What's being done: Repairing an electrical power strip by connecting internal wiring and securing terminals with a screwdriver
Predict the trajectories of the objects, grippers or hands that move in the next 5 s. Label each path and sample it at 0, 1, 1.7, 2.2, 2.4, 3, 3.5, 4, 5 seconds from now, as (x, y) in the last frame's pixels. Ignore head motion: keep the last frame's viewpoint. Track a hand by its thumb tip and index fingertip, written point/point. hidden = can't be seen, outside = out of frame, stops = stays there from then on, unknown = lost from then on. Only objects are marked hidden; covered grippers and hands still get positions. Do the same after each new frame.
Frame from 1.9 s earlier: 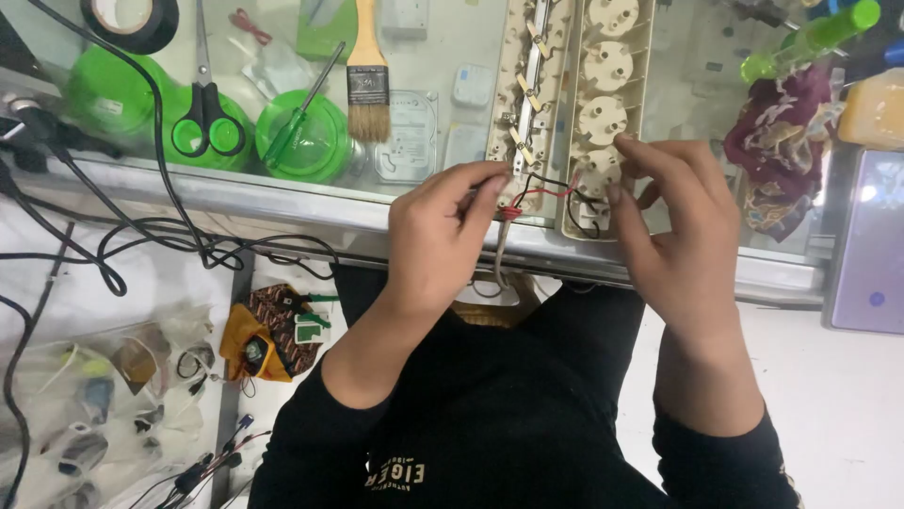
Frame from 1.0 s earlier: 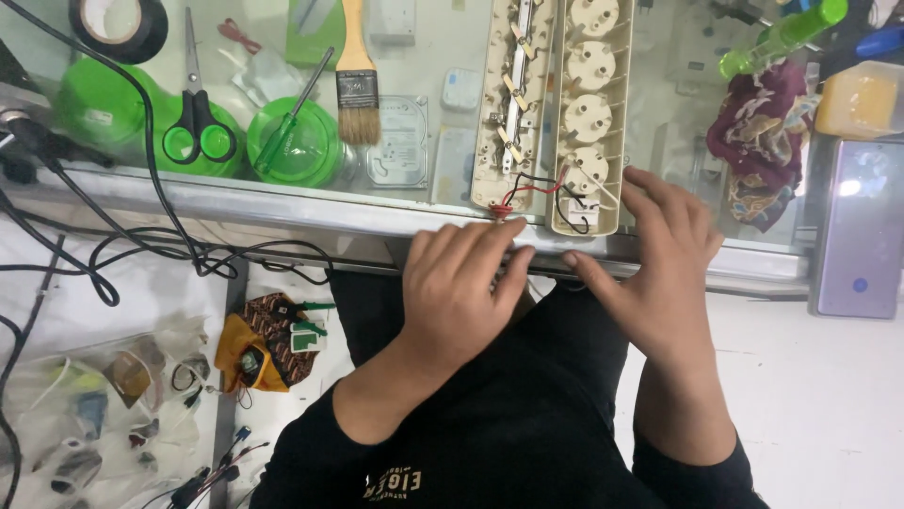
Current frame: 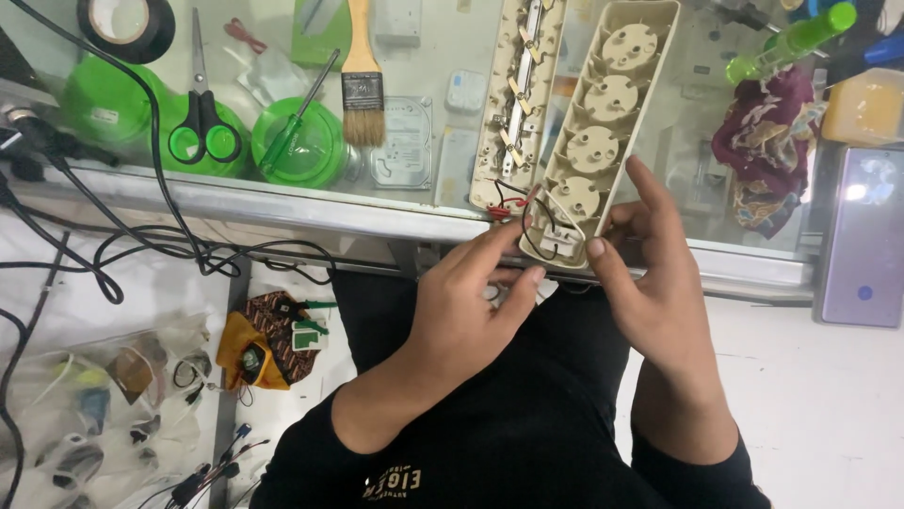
cream power strip cover with round sockets: (597, 136) (583, 128) (570, 68) stops
cream power strip base with metal contacts: (518, 88) (518, 88) (518, 88) (518, 88) (510, 95) (506, 80) (506, 81) (504, 71) (507, 80)
short white wire: (557, 208) (557, 208) (557, 179) (546, 183) (536, 182) hidden hidden (493, 134) (521, 123)
left hand: (542, 269)/(532, 220) (525, 275)/(529, 239) (528, 272)/(540, 234) (465, 239)/(476, 219) (461, 204)/(465, 165) (492, 215)/(484, 215) (491, 217)/(477, 208) (502, 138)/(515, 122) (516, 114)/(501, 124)
right hand: (597, 242)/(635, 162) (609, 226)/(612, 169) (579, 182)/(580, 183) (549, 171)/(561, 169) (549, 162)/(558, 162) (528, 121)/(559, 139) (518, 127)/(521, 135) (524, 124)/(527, 123) (546, 138)/(539, 135)

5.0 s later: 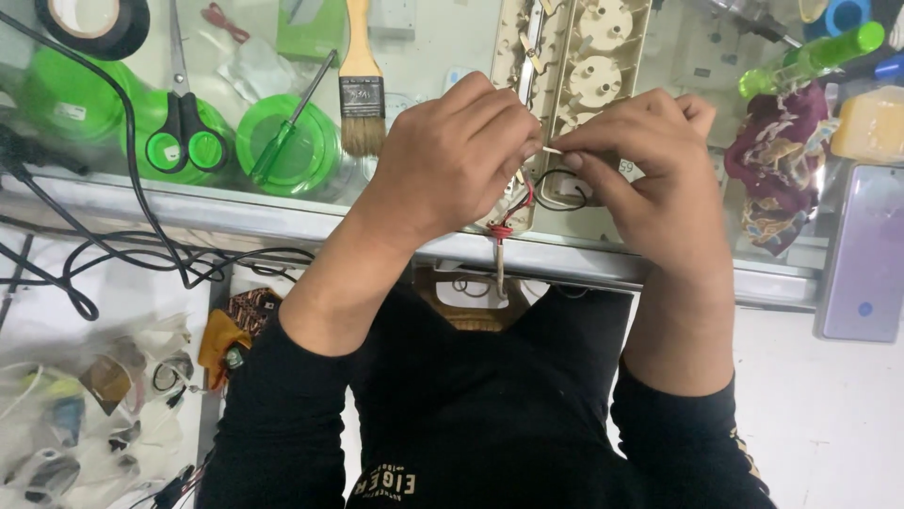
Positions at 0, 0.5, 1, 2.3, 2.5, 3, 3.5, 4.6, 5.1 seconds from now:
short white wire: (551, 150) (551, 139) (552, 140) (553, 143) (550, 147) (551, 145) (572, 128) (554, 148) (561, 169)
left hand: (536, 131)/(518, 141) (537, 133)/(540, 124) (529, 121)/(508, 129) (539, 136)/(533, 138) (534, 135)/(526, 135) (540, 134)/(537, 136) (426, 68)/(451, 63) (502, 159)/(509, 113) (508, 151)/(505, 116)
right hand: (563, 154)/(557, 151) (564, 148)/(560, 144) (568, 146)/(563, 150) (567, 147)/(564, 156) (556, 155)/(564, 165) (552, 149)/(565, 161) (575, 137)/(583, 142) (570, 142)/(569, 146) (569, 177)/(570, 165)

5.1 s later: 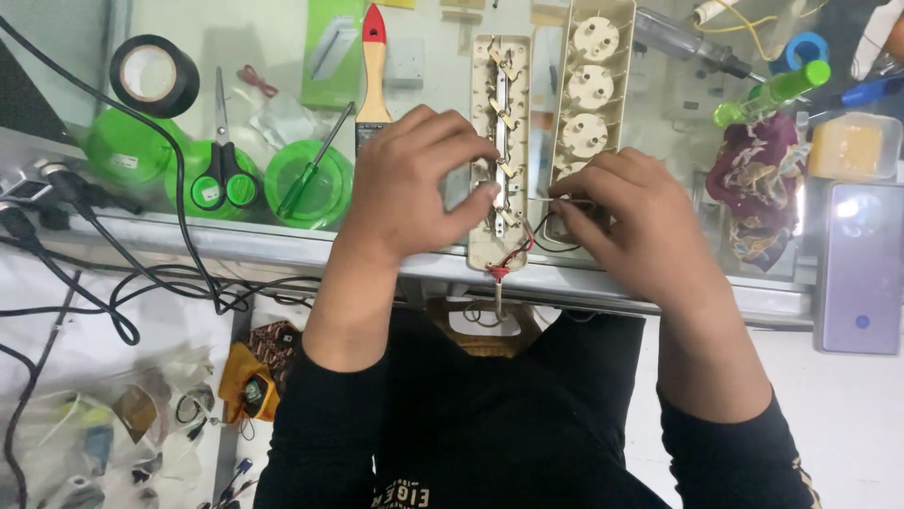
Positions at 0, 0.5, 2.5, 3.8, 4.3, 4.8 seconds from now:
right hand: (557, 206)/(557, 195) (664, 138)/(648, 137) outside outside unknown

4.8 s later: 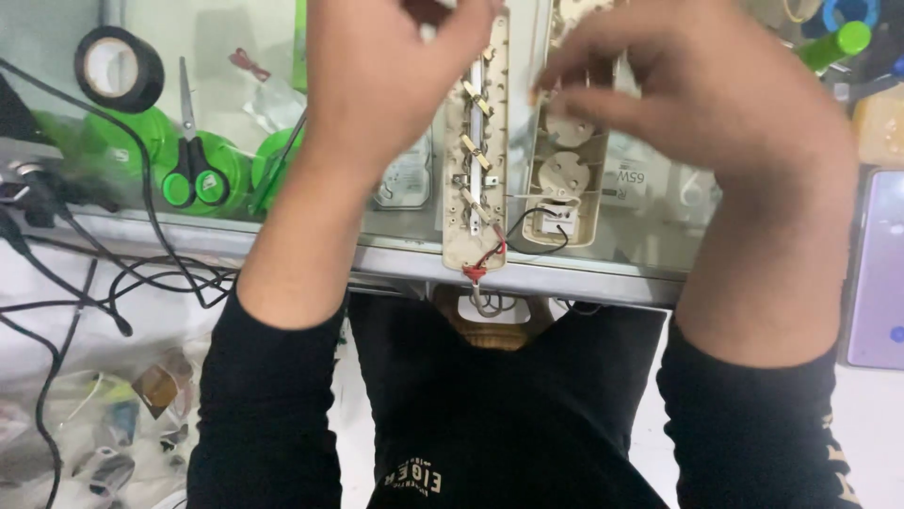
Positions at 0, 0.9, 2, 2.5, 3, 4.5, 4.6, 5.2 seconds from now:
short white wire: (540, 198) hidden (498, 170) (498, 174) (499, 172) (498, 175) (498, 178) hidden
small brass terminal piece: (534, 96) (490, 172) (492, 166) (488, 168) (494, 165) stops
right hand: (557, 95)/(549, 78) (516, 195)/(509, 178) (515, 181)/(501, 181) (515, 179)/(503, 185) (510, 183)/(511, 175) (513, 186)/(510, 171) (513, 186)/(510, 179) (511, 171)/(505, 174)

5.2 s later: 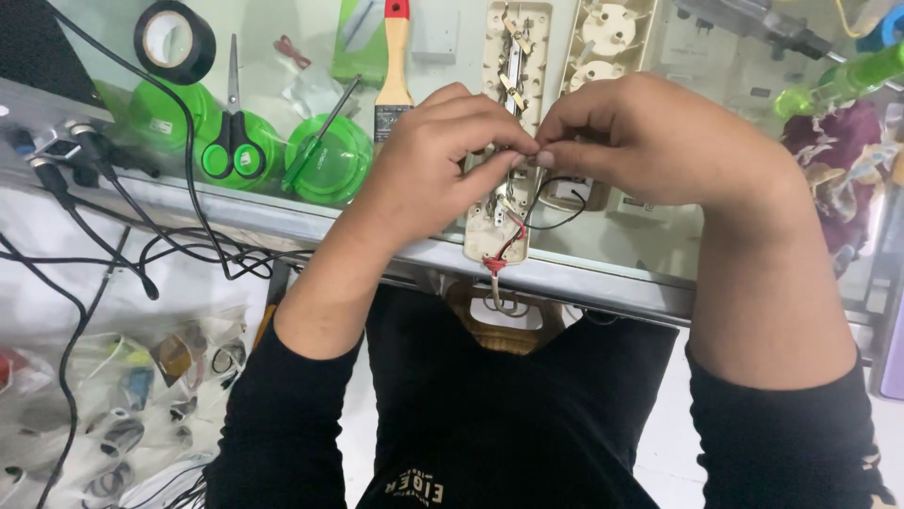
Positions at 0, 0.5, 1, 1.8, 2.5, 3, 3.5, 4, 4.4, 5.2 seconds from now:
small brass terminal piece: (533, 157) (539, 153) (538, 142) (541, 125) (538, 123) (541, 117) (557, 124) (551, 133) (543, 139) (544, 137)
left hand: (519, 154)/(531, 151) (530, 144)/(537, 142) (528, 141)/(534, 127) (535, 133)/(531, 135) (535, 129)/(533, 137) (535, 123)/(535, 128) (553, 126)/(547, 132) (549, 140)/(546, 128) (531, 137)/(535, 138) (536, 131)/(539, 136)
right hand: (545, 160)/(537, 163) (545, 161)/(551, 172) (542, 153)/(554, 165) (547, 130)/(548, 148) (546, 126)/(536, 114) (543, 122)/(548, 118) (561, 127)/(556, 122) (556, 140)/(558, 134) (555, 144)/(553, 138) (551, 143)/(550, 140)

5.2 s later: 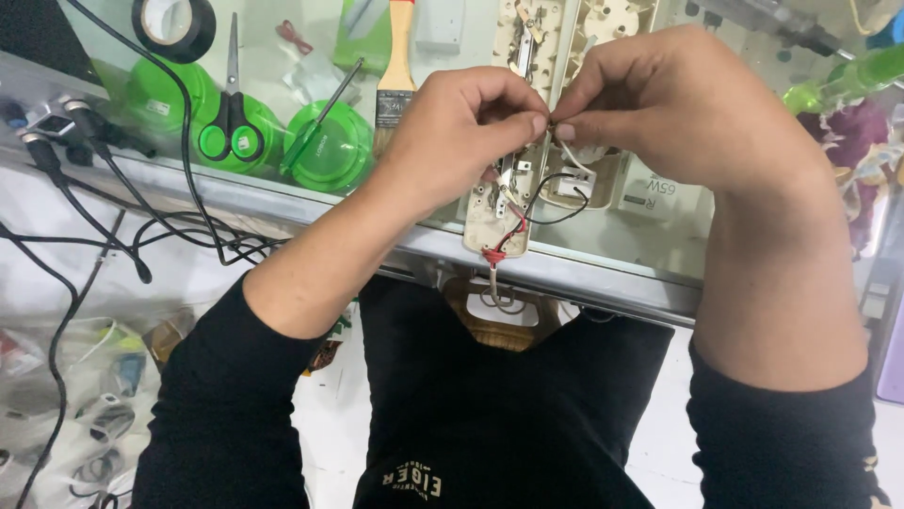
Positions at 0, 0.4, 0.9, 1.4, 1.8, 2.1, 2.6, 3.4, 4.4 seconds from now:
small brass terminal piece: (551, 124) (559, 116) (565, 109) (562, 118) (559, 124) (557, 129) (548, 136) (548, 142) (549, 147)
left hand: (543, 117)/(545, 123) (545, 128)/(561, 102) (558, 113)/(561, 113) (543, 109)/(545, 112) (538, 151)/(561, 127) (551, 135)/(548, 135) (547, 149)/(547, 122) (532, 122)/(547, 112) (546, 155)/(548, 143)
right hand: (557, 130)/(557, 127) (569, 125)/(568, 114) (573, 123)/(558, 103) (612, 79)/(580, 64) (644, 55)/(604, 101) (562, 138)/(558, 143) (556, 137)/(566, 147) (557, 148)/(560, 160) (560, 147)/(565, 157)

